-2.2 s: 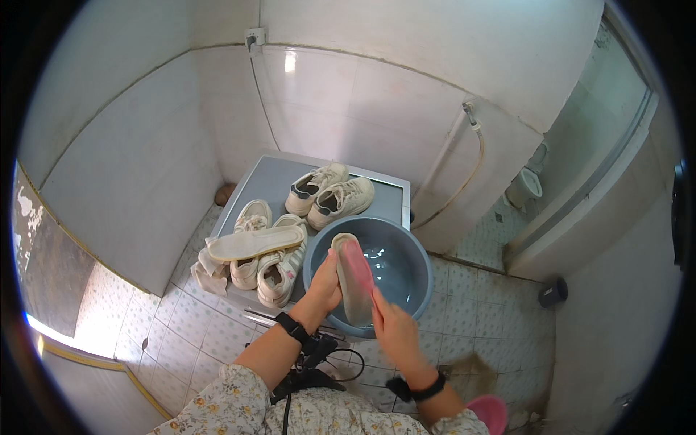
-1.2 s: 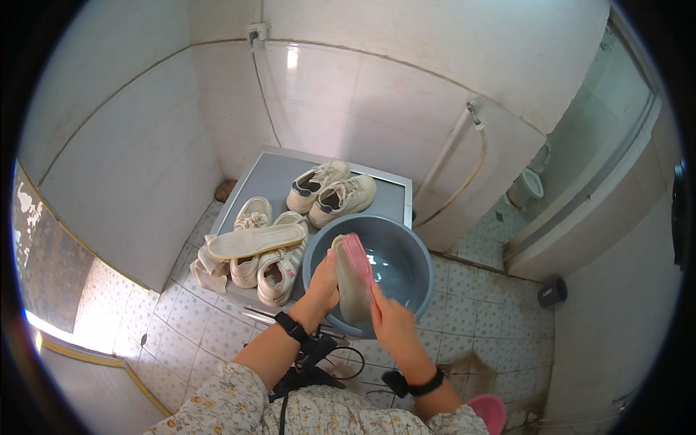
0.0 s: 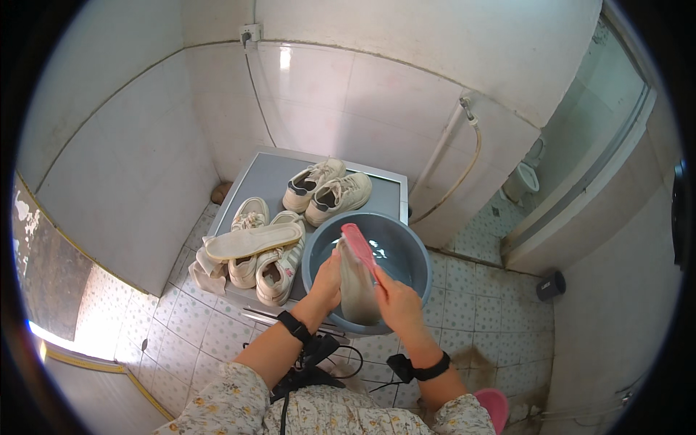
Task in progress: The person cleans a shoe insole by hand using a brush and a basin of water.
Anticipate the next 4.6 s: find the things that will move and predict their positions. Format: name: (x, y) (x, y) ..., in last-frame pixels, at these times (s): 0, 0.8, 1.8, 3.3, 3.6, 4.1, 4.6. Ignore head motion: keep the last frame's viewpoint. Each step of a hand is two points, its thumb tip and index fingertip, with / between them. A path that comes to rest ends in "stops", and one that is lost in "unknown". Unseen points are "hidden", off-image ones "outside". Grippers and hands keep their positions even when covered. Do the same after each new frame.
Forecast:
pink scrub brush: (364, 252) (375, 273) (355, 260) (365, 301) (361, 272) (364, 298) (371, 296)
left hand: (335, 248)/(353, 249) (322, 248)/(340, 245) (331, 250)/(348, 249) (319, 247)/(352, 248) (321, 247)/(355, 249) (325, 248)/(353, 249) (349, 255)/(365, 257)
right hand: (378, 288)/(377, 267) (387, 313)/(389, 289) (372, 296)/(371, 275) (379, 339)/(378, 319) (371, 310)/(373, 288) (376, 336)/(375, 316) (379, 338)/(382, 317)

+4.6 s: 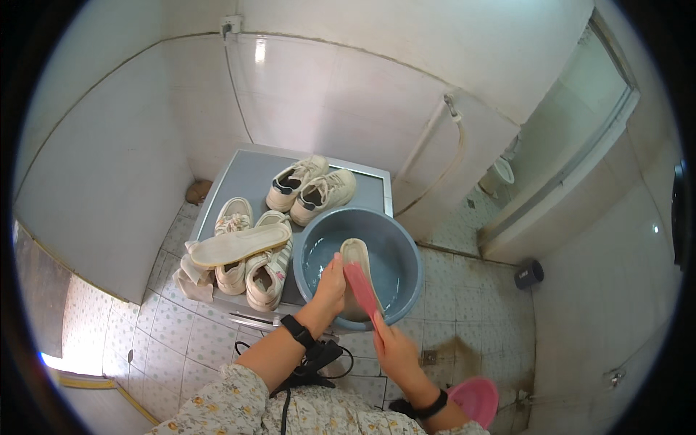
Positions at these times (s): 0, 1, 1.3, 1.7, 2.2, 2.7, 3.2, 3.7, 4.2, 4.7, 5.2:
white insole with yellow underside: (357, 282) (340, 277) (343, 278) (344, 279) (340, 278) (341, 279) (340, 279) (341, 273) (339, 274) (343, 274) (345, 276)
pink scrub brush: (364, 294) (353, 252) (359, 267) (361, 272) (351, 258) (356, 252) (351, 260) (376, 259) (365, 286) (371, 298) (364, 279)
left hand: (337, 254)/(353, 255) (317, 250)/(330, 249) (321, 251)/(333, 250) (326, 253)/(337, 253) (320, 251)/(330, 250) (324, 254)/(330, 252) (320, 253)/(329, 254) (312, 252)/(321, 249) (310, 253)/(321, 253) (314, 253)/(324, 254) (318, 255)/(327, 256)
right hand: (376, 335)/(377, 314) (370, 293)/(370, 271) (376, 302)/(375, 280) (377, 309)/(378, 286) (359, 295)/(361, 271) (368, 292)/(369, 269) (360, 299)/(361, 277) (387, 282)/(384, 272) (383, 320)/(382, 301) (386, 329)/(384, 309) (379, 316)/(379, 294)

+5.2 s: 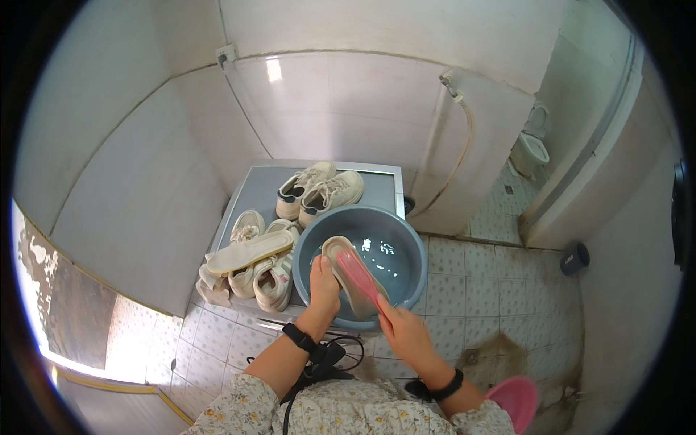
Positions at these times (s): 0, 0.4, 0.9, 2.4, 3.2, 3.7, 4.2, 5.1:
white insole with yellow underside: (352, 277) (347, 271) (345, 274) (344, 270) (356, 259) (356, 264) (359, 264) (330, 253)
pink scrub brush: (363, 279) (373, 295) (391, 262) (390, 274) (363, 296) (364, 266) (377, 255) (390, 272)
left hand: (322, 258)/(333, 258) (317, 256)/(325, 256) (309, 248)/(320, 244) (334, 282)/(350, 258) (332, 257)/(355, 252) (338, 254)/(358, 252) (358, 272)/(357, 255) (331, 254)/(326, 242)
right hand: (381, 317)/(379, 294) (393, 330)/(392, 309) (404, 286)/(400, 272) (403, 288)/(399, 283) (382, 334)/(380, 312) (378, 305)/(379, 281) (385, 293)/(388, 274) (401, 291)/(400, 278)

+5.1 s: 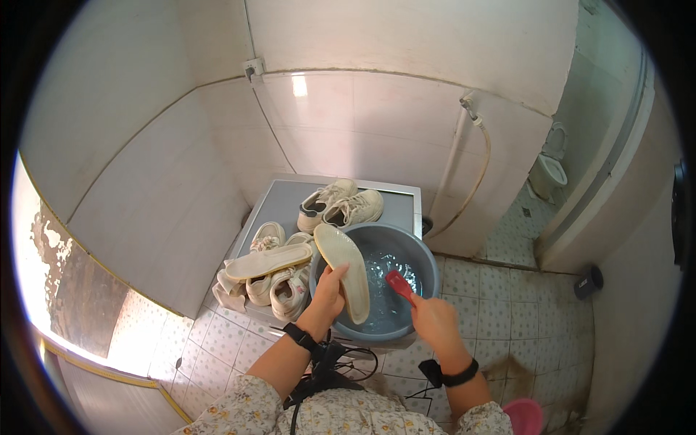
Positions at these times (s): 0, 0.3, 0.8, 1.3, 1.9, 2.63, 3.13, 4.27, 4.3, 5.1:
white insole with yellow underside: (347, 269) (343, 268) (353, 282) (359, 283) (361, 286) (360, 286) (346, 279) (356, 280) stops
pink scrub brush: (403, 289) (395, 280) (376, 294) (385, 298) (375, 267) (378, 275) (399, 283) (373, 297) (374, 305) (367, 300)
left hand: (348, 269)/(344, 257) (338, 265)/(331, 251) (336, 261)/(346, 256) (344, 264)/(354, 258) (349, 264)/(359, 258) (340, 263)/(350, 257) (323, 257)/(337, 253) (328, 258)/(348, 254) stops
right hand: (413, 309)/(413, 296) (407, 308)/(407, 292) (391, 329)/(391, 310) (396, 337)/(399, 315) (389, 309)/(391, 288) (393, 320)/(394, 299) (412, 312)/(411, 297) (389, 330)/(386, 311) (392, 336)/(389, 317) (386, 335)/(383, 316)

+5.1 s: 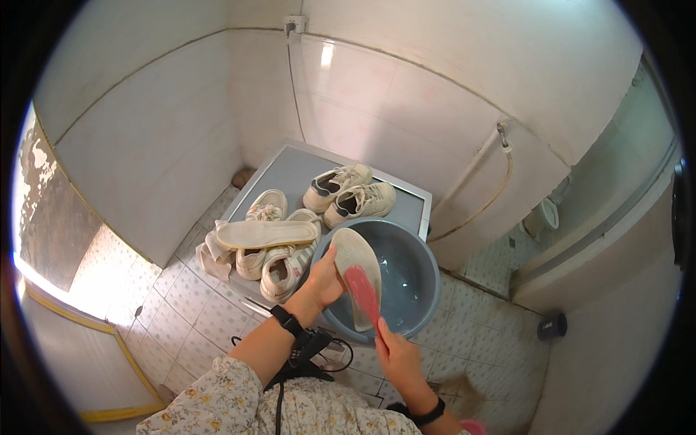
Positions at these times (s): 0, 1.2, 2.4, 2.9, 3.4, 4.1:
pink scrub brush: (367, 297) (358, 277) (373, 264) (415, 284) (397, 289) (375, 279)
left hand: (335, 243)/(358, 245) (325, 238)/(356, 236) (334, 246)/(348, 242) (364, 251)/(367, 243) (349, 268)/(352, 260) (361, 275)/(368, 259)
right hand: (378, 337)/(380, 317) (368, 319)/(370, 295) (381, 306)/(387, 285) (420, 319)/(426, 302) (406, 305)/(404, 298) (387, 317)/(389, 299)

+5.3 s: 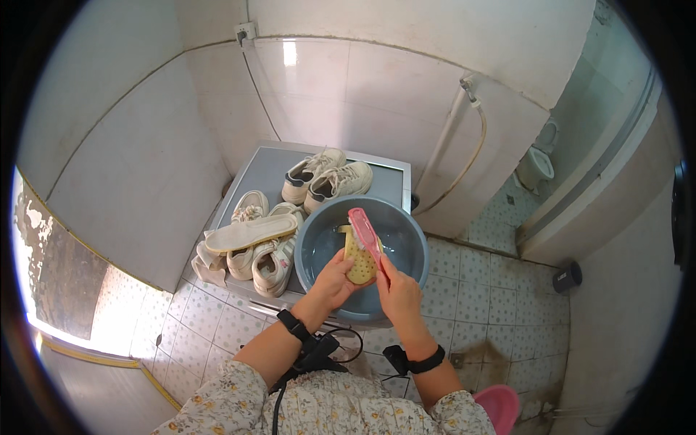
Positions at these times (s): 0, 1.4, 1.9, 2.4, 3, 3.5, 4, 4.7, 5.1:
white insole with yellow underside: (358, 258) (350, 262) (351, 261) (355, 262) (358, 260) (344, 250) (345, 253) stops
pink scrub brush: (369, 239) (387, 252) (387, 274) (381, 275) (374, 240) (394, 259) (377, 265) (364, 265) (358, 260)
left hand: (351, 256)/(359, 244) (345, 267)/(351, 249) (347, 269)/(347, 244) (353, 275)/(353, 240) (355, 275)/(356, 240) (329, 239)/(338, 232) stops
right hand: (378, 279)/(382, 260) (396, 281)/(398, 266) (401, 302)/(404, 285) (393, 309)/(395, 291) (383, 277)/(388, 259) (403, 291)/(407, 274) (389, 300)/(394, 282) (380, 304)/(382, 283) (374, 300)/(377, 280)

